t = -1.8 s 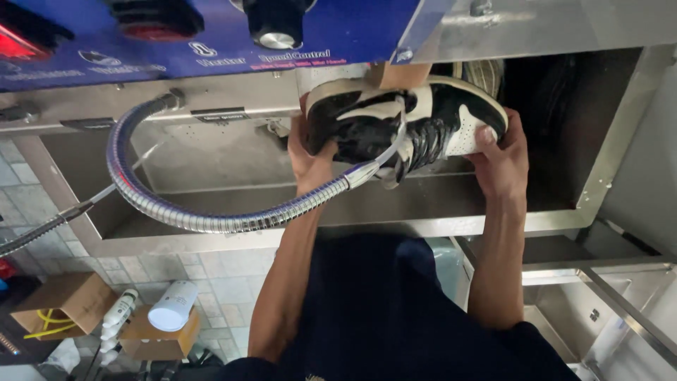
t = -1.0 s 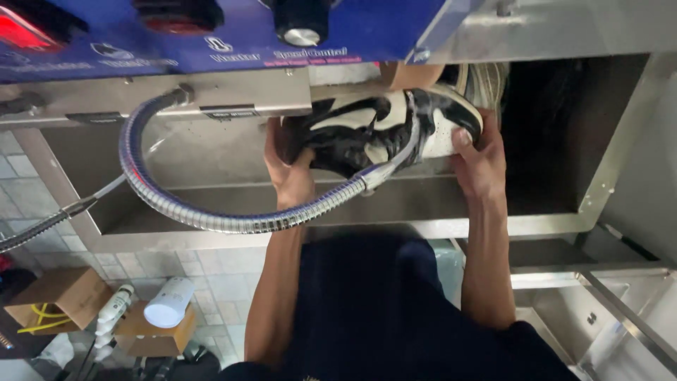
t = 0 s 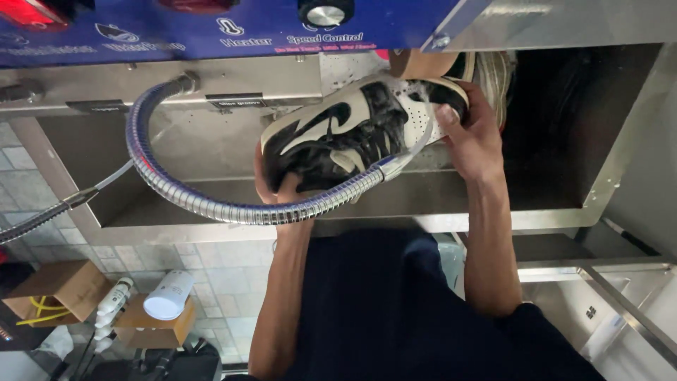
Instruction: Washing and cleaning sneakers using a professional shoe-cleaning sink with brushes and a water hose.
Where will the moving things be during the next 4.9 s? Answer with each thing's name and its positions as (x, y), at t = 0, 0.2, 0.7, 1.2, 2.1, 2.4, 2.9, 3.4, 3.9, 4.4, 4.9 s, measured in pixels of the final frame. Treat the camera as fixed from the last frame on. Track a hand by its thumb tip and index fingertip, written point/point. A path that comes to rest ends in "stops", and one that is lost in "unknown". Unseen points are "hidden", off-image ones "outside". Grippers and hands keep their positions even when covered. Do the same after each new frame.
black and white sneaker: (360, 133) (359, 136) (364, 143) (357, 156) (370, 163) (367, 162) (371, 170) (383, 159) (380, 152) (364, 135) (431, 201)
left hand: (297, 178)/(261, 139) (300, 185)/(267, 148) (306, 195)/(280, 173) (317, 224)/(286, 193) (319, 218)/(337, 202) (320, 216)/(345, 203) (328, 216)/(343, 198) (358, 227)/(361, 226) (356, 216)/(363, 202) (382, 217)/(370, 212) (383, 180)/(362, 129)
right hand: (442, 103)/(445, 80) (439, 103)/(445, 81) (444, 104)/(448, 81) (424, 101)/(427, 77) (401, 129)/(391, 116) (395, 125)/(394, 115) (406, 110)/(409, 88) (436, 98)/(409, 95) (427, 91)/(406, 71) (386, 158)/(377, 126) (485, 202)/(441, 178)

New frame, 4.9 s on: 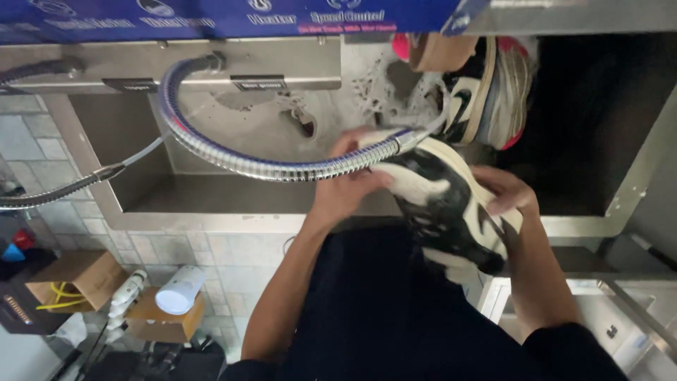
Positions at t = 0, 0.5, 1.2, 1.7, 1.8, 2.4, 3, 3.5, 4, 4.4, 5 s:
black and white sneaker: (439, 201) (462, 191) (455, 156) (452, 165) (444, 163) (455, 161) (431, 178) (446, 191) (459, 150) (474, 144) (475, 129)
left hand: (390, 177)/(370, 126) (402, 174)/(386, 134) (419, 106)/(406, 85) (426, 100)/(418, 80) (424, 101)/(415, 83) (455, 92)/(441, 93) (405, 123)/(399, 104) (405, 162)/(392, 129) (386, 119)/(377, 94) (402, 106)/(392, 82) (391, 100)/(384, 79)
right hand: (496, 206)/(452, 180) (543, 193)/(491, 165) (486, 194)/(482, 193) (494, 205)/(464, 195) (484, 201)/(463, 199) (492, 214)/(461, 193) (486, 216)/(445, 197) (523, 227)/(491, 196) (523, 207)/(551, 146) (540, 195)/(560, 139) (556, 177)/(566, 118)

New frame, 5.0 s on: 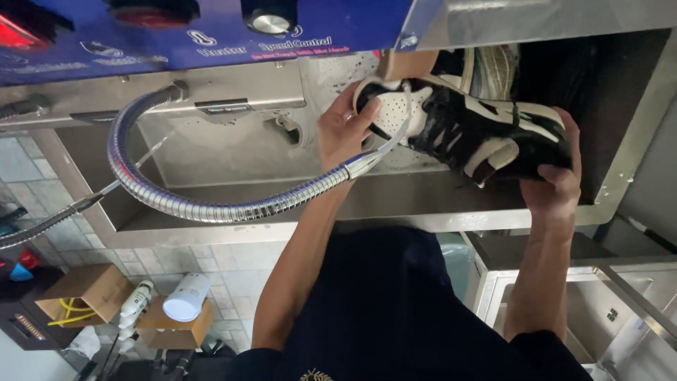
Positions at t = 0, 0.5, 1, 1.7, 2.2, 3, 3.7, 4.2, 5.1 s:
black and white sneaker: (463, 129) (443, 123) (445, 118) (463, 125) (450, 114) (429, 114) (426, 100) (417, 104) (394, 109)
left hand: (378, 105)/(369, 84) (350, 103)/(343, 82) (351, 105)/(341, 84) (369, 111)/(362, 88) (349, 113)/(342, 90) (330, 118)/(321, 97) (323, 119)/(307, 122) (317, 121)/(304, 98) (298, 122)/(285, 100)
right hand: (546, 172)/(552, 113) (525, 154)/(528, 94) (528, 152)/(533, 91) (548, 164)/(558, 97) (537, 138)/(548, 69) (514, 134)/(524, 62) (512, 124)/(520, 46) (502, 125)/(512, 44) (481, 126)/(494, 48)

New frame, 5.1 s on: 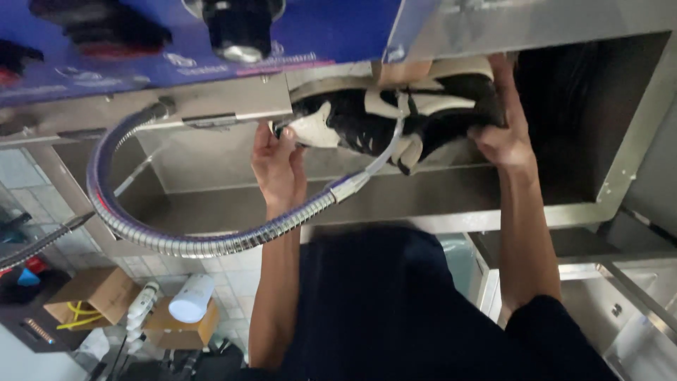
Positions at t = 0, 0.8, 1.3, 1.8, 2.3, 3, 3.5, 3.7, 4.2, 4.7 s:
black and white sneaker: (386, 114) (370, 120) (351, 119) (329, 134) (363, 116) (344, 119) (381, 176) (391, 184) (408, 160) (425, 149)
left hand: (291, 128)/(278, 105) (274, 133)/(259, 113) (258, 140)/(242, 121) (241, 150)/(226, 130) (268, 127)/(253, 107) (251, 143)/(237, 124) (273, 206)/(265, 180) (288, 216)/(271, 189) (324, 147)/(327, 138) (372, 121)/(368, 104)
right hand: (473, 131)/(486, 52) (461, 136)/(461, 58) (445, 139)/(439, 61) (421, 138)/(420, 66) (455, 133)/(455, 57) (439, 138)/(435, 63) (455, 200)/(467, 119) (460, 199)/(486, 133) (484, 177)/(500, 146) (493, 186)/(474, 205)

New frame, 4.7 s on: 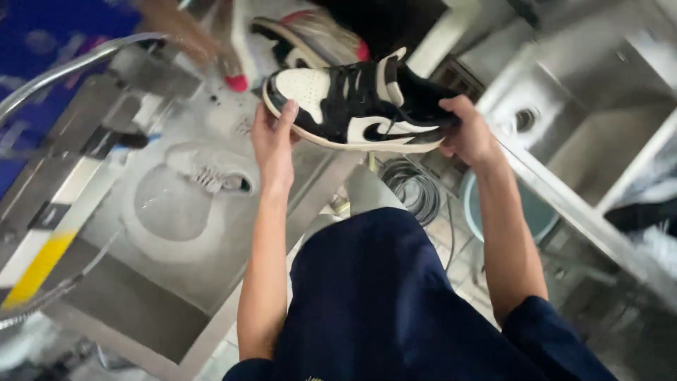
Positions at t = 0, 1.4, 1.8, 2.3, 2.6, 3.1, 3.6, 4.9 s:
black and white sneaker: (360, 106) (359, 77) (370, 90) (382, 99) (365, 110) (390, 113) (411, 117) (464, 74)
left hand: (291, 108)/(288, 98) (284, 45)/(305, 33) (326, 43)/(319, 27) (380, 75)/(361, 43) (355, 62)/(351, 55) (380, 67)/(377, 64) (403, 70)/(399, 62) (414, 23)/(432, 20)
right hand: (447, 102)/(442, 129) (457, 87)/(474, 65) (367, 100)/(362, 101) (377, 86)/(370, 83) (363, 107)/(358, 98) (384, 140)/(381, 126) (405, 150)/(404, 143) (473, 111)/(476, 99)

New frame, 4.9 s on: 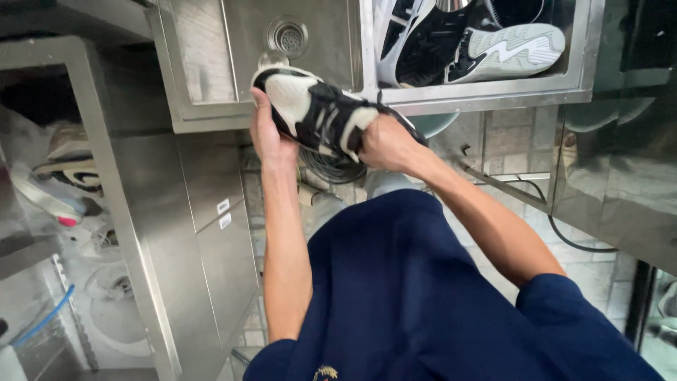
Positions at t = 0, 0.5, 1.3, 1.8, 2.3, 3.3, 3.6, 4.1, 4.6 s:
black and white sneaker: (328, 114) (309, 134) (257, 169) (246, 186) (202, 177) (216, 208) (175, 208) (224, 190) (232, 194)
dark gray insole: hidden (356, 141) (334, 117) (279, 169) hidden hidden hidden hidden hidden
left hand: (252, 90)/(270, 79) (226, 105)/(245, 101) (180, 187)/(196, 172) (163, 211)/(182, 190) (130, 197)/(120, 185) (154, 202)/(114, 209) (124, 195)/(65, 203) (138, 183)/(107, 197) (172, 188)/(139, 191)
right hand: (356, 143)/(353, 131) (376, 127)/(377, 121) (374, 127)/(367, 124) (301, 174)/(300, 169) (243, 166)/(223, 166) (214, 208)/(210, 215) (176, 210)/(172, 219) (235, 200)/(231, 208) (237, 195)/(233, 199)

